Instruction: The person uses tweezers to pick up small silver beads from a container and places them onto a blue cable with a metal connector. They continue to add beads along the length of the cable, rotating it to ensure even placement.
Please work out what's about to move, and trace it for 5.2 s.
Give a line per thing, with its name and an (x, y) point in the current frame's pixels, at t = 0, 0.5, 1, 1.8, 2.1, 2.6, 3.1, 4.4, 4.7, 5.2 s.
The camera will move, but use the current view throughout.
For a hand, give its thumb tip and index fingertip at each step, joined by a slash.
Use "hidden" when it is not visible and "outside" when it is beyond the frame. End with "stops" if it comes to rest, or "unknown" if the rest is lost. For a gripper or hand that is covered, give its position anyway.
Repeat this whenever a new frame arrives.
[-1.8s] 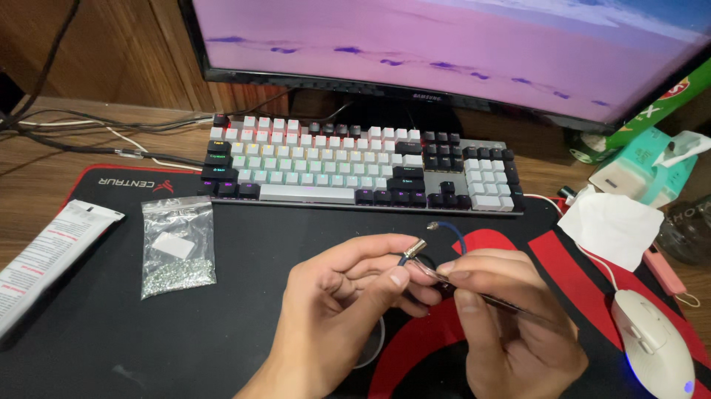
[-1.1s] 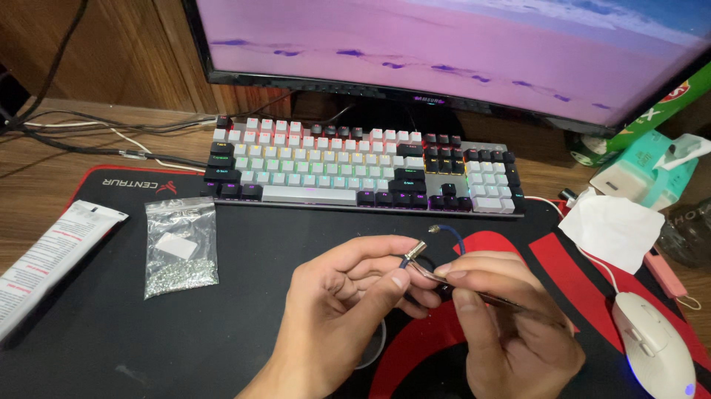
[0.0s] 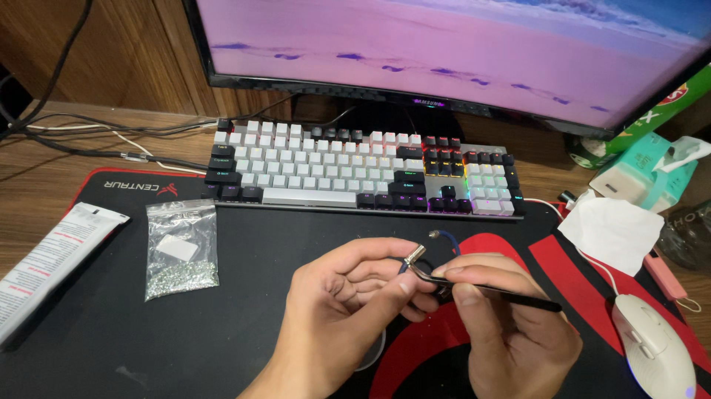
blue cord bracelet with metal connector: (414, 256) (414, 260) (413, 264) (414, 262) (416, 262) (421, 256) (430, 267) (430, 274) stops
curved metal tweezers: (487, 290) (486, 295) (485, 300) (490, 301) (492, 300) (495, 326) (496, 334) (498, 343) stops
left hand: (415, 281)/(419, 253) (409, 277)/(417, 258) (407, 279)/(417, 261) (409, 280)/(419, 260) (409, 279)/(420, 258) (415, 278)/(426, 250) (420, 296)/(438, 252) (428, 307)/(446, 261) stops
right hand: (466, 279)/(458, 277) (461, 281)/(454, 281) (459, 287)/(454, 281) (467, 288)/(459, 281) (468, 286)/(459, 282) (474, 301)/(468, 294) (474, 314)/(466, 303) (474, 322)/(467, 315) (474, 327)/(467, 316) (475, 330)/(467, 315)

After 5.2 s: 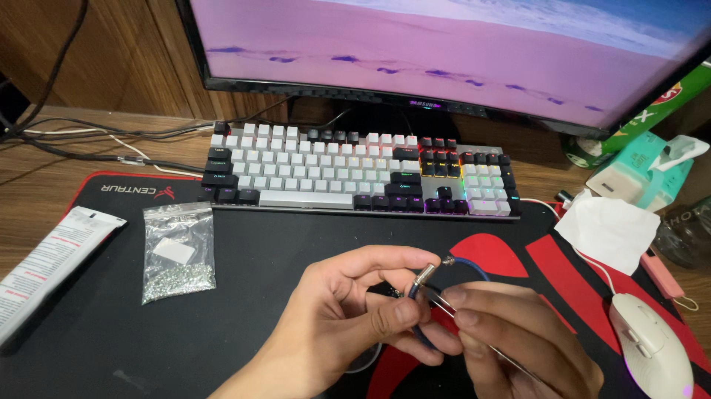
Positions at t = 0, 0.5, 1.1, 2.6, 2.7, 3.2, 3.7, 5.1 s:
blue cord bracelet with metal connector: (423, 276) (357, 208) (372, 218) (386, 236) (383, 235) (375, 230) (370, 225) (314, 200)
curved metal tweezers: (489, 345) (516, 297) (499, 297) (488, 301) (485, 298) (471, 301) (465, 307) (367, 318)
left hand: (421, 308)/(442, 262) (360, 240)/(366, 192) (375, 256)/(378, 201) (392, 267)/(387, 224) (389, 266)/(385, 221) (382, 261)/(374, 217) (376, 256)/(369, 209) (325, 228)/(314, 183)
right hand: (469, 331)/(460, 316) (488, 288)/(472, 288) (480, 295)/(467, 290) (466, 308)/(462, 292) (460, 302)/(456, 293) (451, 303)/(448, 303) (447, 308)/(444, 308) (351, 324)/(349, 321)

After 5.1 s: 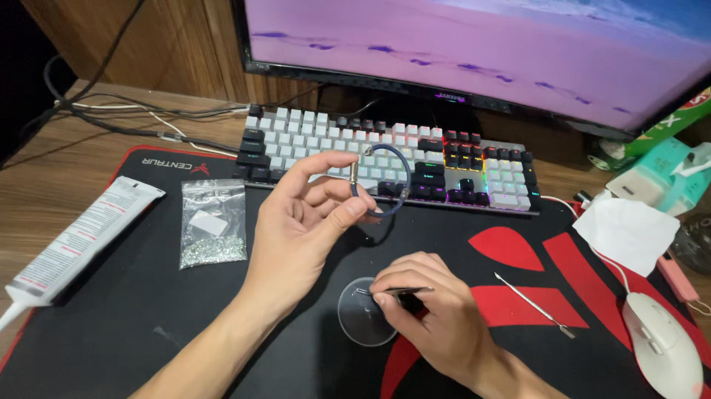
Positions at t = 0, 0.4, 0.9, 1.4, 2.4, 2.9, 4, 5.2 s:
blue cord bracelet with metal connector: (354, 176) (359, 179) (361, 181) (361, 181) (363, 182) (369, 188) (396, 222) (398, 221)
curved metal tweezers: (396, 290) (393, 291) (391, 291) (391, 292) (397, 289) (488, 268) (464, 272) (469, 273)
left hand: (364, 202)/(355, 161) (367, 207)/(360, 164) (369, 209)/(362, 167) (370, 210)/(361, 167) (370, 209)/(363, 168) (375, 215)/(371, 174) (404, 254)/(398, 205) (404, 252)/(401, 206)
right hand: (381, 295)/(377, 293) (377, 293)/(376, 292) (376, 294)/(375, 294) (376, 293)/(372, 294) (379, 291)/(377, 293) (454, 257)/(449, 260) (427, 250)/(427, 251) (429, 251)/(433, 250)

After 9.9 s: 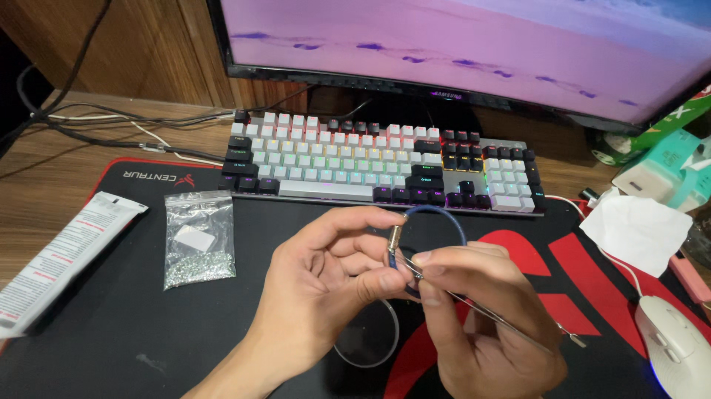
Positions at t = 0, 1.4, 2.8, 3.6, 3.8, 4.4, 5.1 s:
blue cord bracelet with metal connector: (396, 239) (396, 240) (396, 241) (390, 235) (357, 205) (360, 207) (365, 211)
curved metal tweezers: (473, 306) (470, 311) (472, 310) (481, 306) (537, 301) (486, 296) (482, 298)
left hand: (401, 278)/(397, 222) (403, 281)/(400, 224) (400, 280)/(400, 222) (399, 270)/(396, 215) (368, 237)/(359, 188) (367, 235)/(363, 191) (371, 240)/(368, 195)
right hand: (428, 273)/(430, 271) (430, 275)/(428, 276) (430, 274)/(429, 274) (447, 284)/(452, 273) (502, 278)/(506, 276) (468, 294)/(463, 301) (464, 297)/(457, 297)

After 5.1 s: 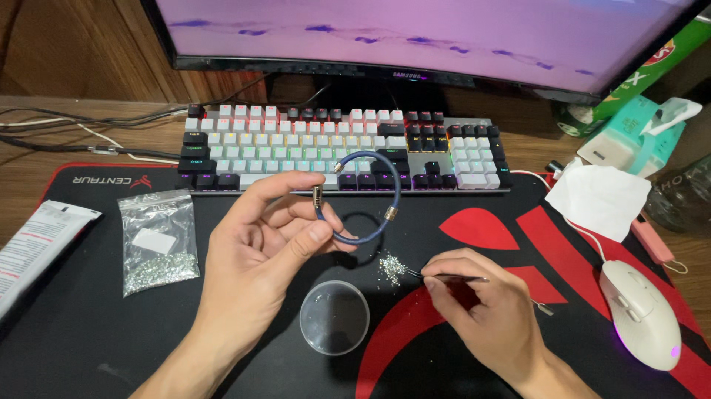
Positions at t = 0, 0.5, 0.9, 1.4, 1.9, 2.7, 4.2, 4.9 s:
curved metal tweezers: (449, 277) (445, 280) (443, 280) (441, 279) (441, 280) (452, 282) (449, 291) (442, 296)
right hand: (431, 277)/(425, 278) (425, 281)/(419, 280) (421, 282)/(415, 281) (419, 280)/(414, 281) (419, 280)/(413, 283) (430, 285)/(423, 294) (429, 295)/(422, 294) (427, 300)/(420, 294)

